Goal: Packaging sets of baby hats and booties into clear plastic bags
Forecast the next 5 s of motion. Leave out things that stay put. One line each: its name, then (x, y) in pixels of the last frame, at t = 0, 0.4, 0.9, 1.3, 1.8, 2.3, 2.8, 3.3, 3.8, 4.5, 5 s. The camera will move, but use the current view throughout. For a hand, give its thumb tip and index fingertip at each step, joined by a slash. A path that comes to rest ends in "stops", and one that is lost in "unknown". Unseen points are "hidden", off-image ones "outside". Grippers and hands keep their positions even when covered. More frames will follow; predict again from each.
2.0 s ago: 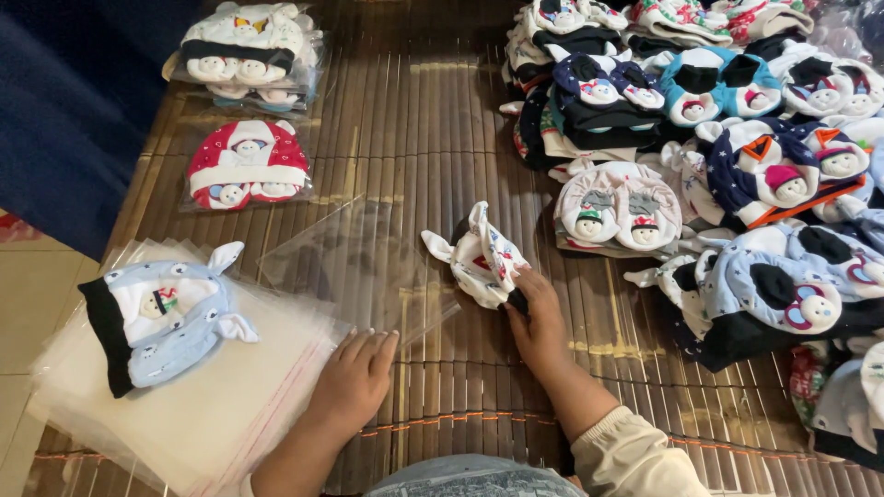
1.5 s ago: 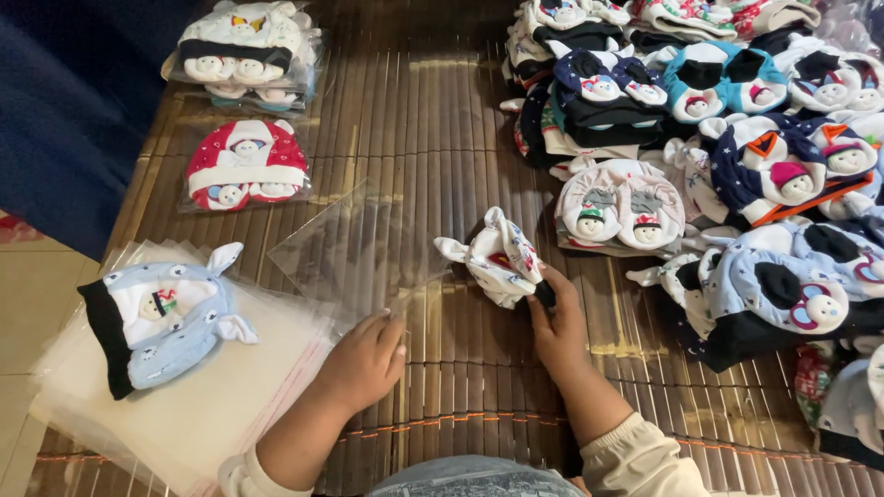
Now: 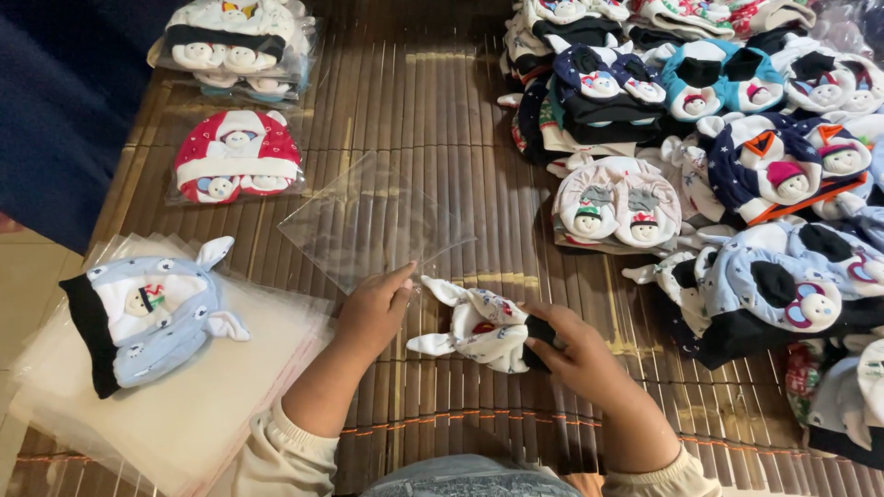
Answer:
white patterned baby hat and booties set with black brim: (492, 331) (499, 298) (486, 296) (461, 298) (458, 294) (472, 274) (447, 269) (451, 264) (448, 251) stops
clear plastic bag: (373, 228) (369, 232) (359, 235) (364, 220) (389, 226) (419, 240) (428, 254) (423, 250) (433, 255) (439, 257) (442, 257)
left hand: (407, 287)/(414, 264) (412, 292)/(419, 269) (418, 291)/(418, 275) (402, 276)/(402, 285) (433, 291)/(435, 253) (473, 299)/(478, 258) (484, 314)/(490, 273) (489, 321)/(495, 278) (504, 335)/(519, 295) (498, 328)/(510, 287) (501, 334)/(515, 299)
right hand: (527, 347)/(523, 309) (529, 307)/(534, 278) (511, 306)/(522, 281) (485, 333)/(489, 301) (478, 326)/(485, 300) (491, 310)/(510, 285) (470, 325)/(487, 290) (464, 336)/(486, 296) (453, 317)/(482, 275) (458, 320)/(458, 278) (434, 300)/(423, 276)

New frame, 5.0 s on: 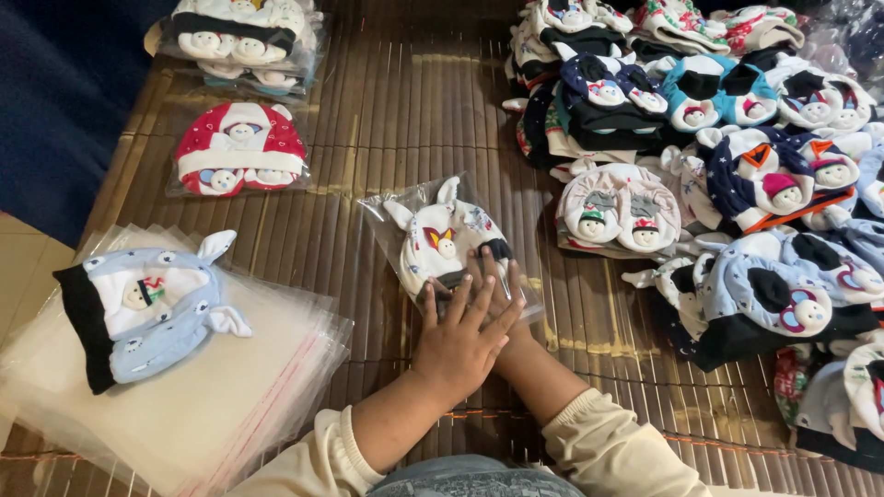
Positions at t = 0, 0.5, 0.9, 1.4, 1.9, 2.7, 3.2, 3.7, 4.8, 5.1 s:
white patterned baby hat and booties set with black brim: (452, 248) (449, 245) (453, 242) (453, 245) (441, 237) (425, 226) (458, 240) (456, 239) (463, 242) (459, 247)
clear plastic bag: (450, 255) (450, 254) (453, 252) (453, 256) (446, 251) (430, 245) (460, 269) (458, 267) (460, 270) (458, 276)
left hand: (508, 335)/(525, 300) (535, 309)/(553, 279) (526, 307)/(539, 275) (433, 334)/(410, 297) (421, 330)/(415, 297) (414, 328)/(410, 295) (408, 385)/(406, 304) (403, 263)/(393, 266) (422, 229)/(419, 204) (452, 229)/(460, 185)
right hand: (440, 299)/(430, 275) (437, 299)/(429, 267) (434, 292)/(430, 258) (431, 319)/(433, 275) (426, 300)/(419, 262) (411, 317)/(421, 244) (494, 443)/(458, 397) (519, 263)/(519, 269) (512, 227)/(521, 216) (461, 227)/(467, 192)

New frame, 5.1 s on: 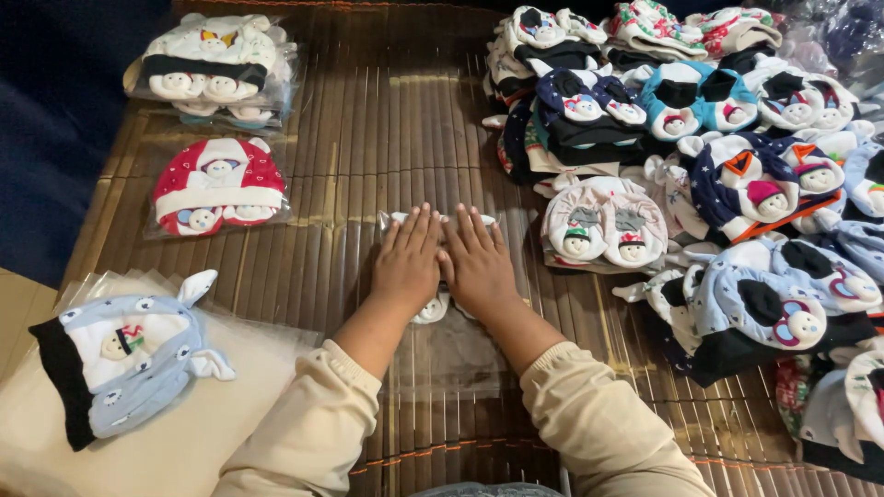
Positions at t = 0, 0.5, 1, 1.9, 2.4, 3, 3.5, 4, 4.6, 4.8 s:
left hand: (433, 255)/(438, 211) (433, 262)/(433, 217) (435, 264)/(431, 220) (419, 248)/(416, 215) (384, 333)/(370, 338) (377, 330)/(371, 333) (377, 329)/(372, 327) (381, 332)/(379, 329) (381, 334)/(386, 330) (380, 325)/(385, 321)
right hand: (441, 253)/(445, 218) (440, 258)/(447, 220) (440, 257)/(448, 221) (464, 247)/(479, 206) (527, 318)/(527, 316) (513, 323)/(517, 321) (514, 327)/(516, 325) (507, 326)/(508, 320) (510, 323)/(512, 320) (517, 314)/(516, 314)

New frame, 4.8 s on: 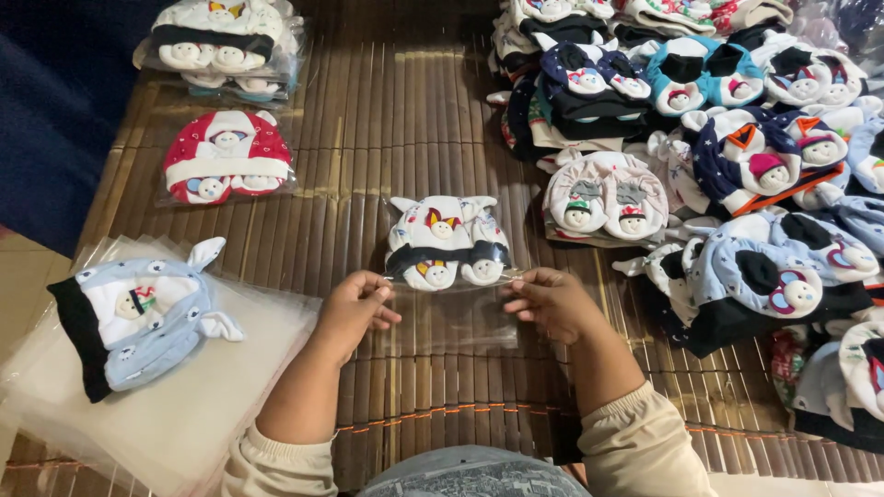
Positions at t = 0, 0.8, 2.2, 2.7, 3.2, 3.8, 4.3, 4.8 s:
clear plastic bag: (447, 266) (449, 230) (447, 255) stops
left hand: (383, 290)/(388, 287) (381, 281)/(379, 281) (382, 282)/(375, 285) (387, 263)/(382, 270) (382, 262)/(376, 269) (390, 243)/(386, 247) (379, 237)/(369, 223) (440, 245)/(439, 206)
right hand: (516, 283)/(516, 283) (519, 286)/(521, 275) (518, 288)/(526, 286) (513, 263)/(517, 264) (512, 262)/(519, 265) (508, 245)/(511, 248) (508, 229)/(521, 219) (448, 244)/(447, 209)

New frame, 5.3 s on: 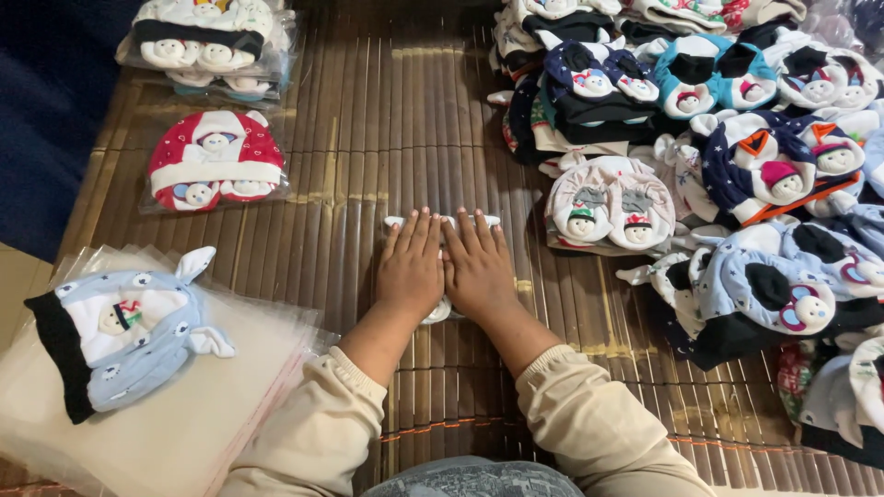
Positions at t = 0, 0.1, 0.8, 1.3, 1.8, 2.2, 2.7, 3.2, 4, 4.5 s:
white patterned baby hat and booties set with black brim: (445, 268) (445, 268) (445, 268) (445, 268) (445, 268) (445, 268) (445, 268) (432, 271) (438, 282) (415, 271)
clear plastic bag: (445, 268) (445, 268) (445, 268) (445, 268) (445, 268) (445, 268) (445, 268) (432, 271) (438, 282) (415, 271)
left hand: (438, 258)/(437, 217) (437, 258)/(436, 217) (438, 255)/(436, 218) (436, 253)/(434, 218) (390, 230)/(389, 196) (438, 255)/(426, 214) (442, 261)/(427, 219) (376, 226)/(364, 198) (397, 263)/(408, 276) (377, 263)/(371, 251)
right hand: (446, 258)/(444, 219) (446, 257)/(444, 219) (446, 257)/(443, 219) (449, 254)/(443, 223) (506, 225)/(490, 199) (457, 249)/(453, 222) (447, 258)/(448, 223) (444, 260)/(455, 211) (437, 338)/(429, 295) (449, 338)/(441, 293)

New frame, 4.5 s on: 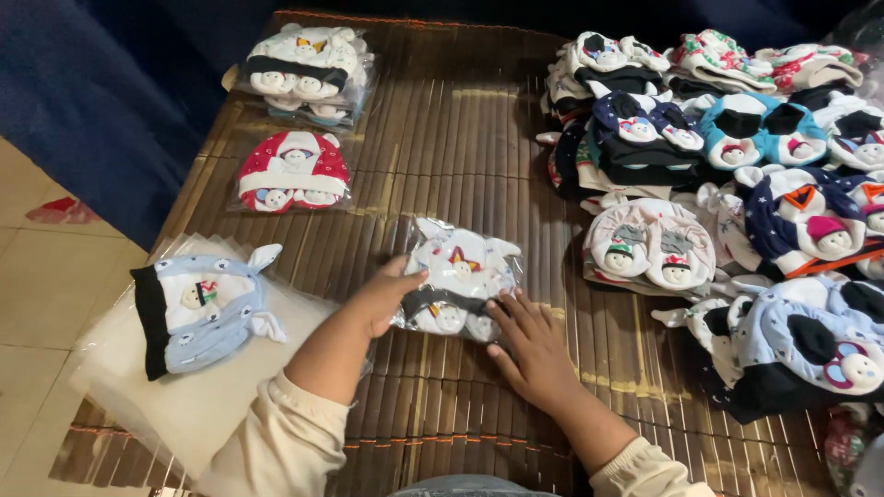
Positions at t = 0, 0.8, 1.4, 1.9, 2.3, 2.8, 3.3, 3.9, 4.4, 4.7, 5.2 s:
white patterned baby hat and booties set with black brim: (460, 283) (304, 167) (311, 158) (291, 159) stops
clear plastic bag: (460, 283) (304, 167) (311, 158) (291, 159) stops
pale pink baby hat and booties set: (649, 243) (649, 243) (649, 243) (649, 243) (649, 243) (649, 243) (649, 243) (658, 232) (582, 191) (485, 255) (481, 280)
left hand: (426, 272)/(421, 260) (257, 157)/(262, 158) (321, 192)/(306, 150) (284, 196)/(291, 159) (275, 197)/(287, 157) (380, 218)/(384, 168) (595, 247)/(575, 220) (623, 231)/(598, 226) (539, 204)/(524, 198) (450, 259)/(434, 252) (484, 327)/(475, 266)
right hand: (489, 348)/(485, 304) (490, 339)/(498, 299) (492, 337)/(499, 297) (491, 338)/(499, 297) (492, 337)/(500, 297) (492, 335)/(501, 299) (691, 239)/(721, 221) (688, 248)/(711, 248) (609, 223)/(624, 213) (514, 267)/(531, 253) (489, 327)/(495, 280)

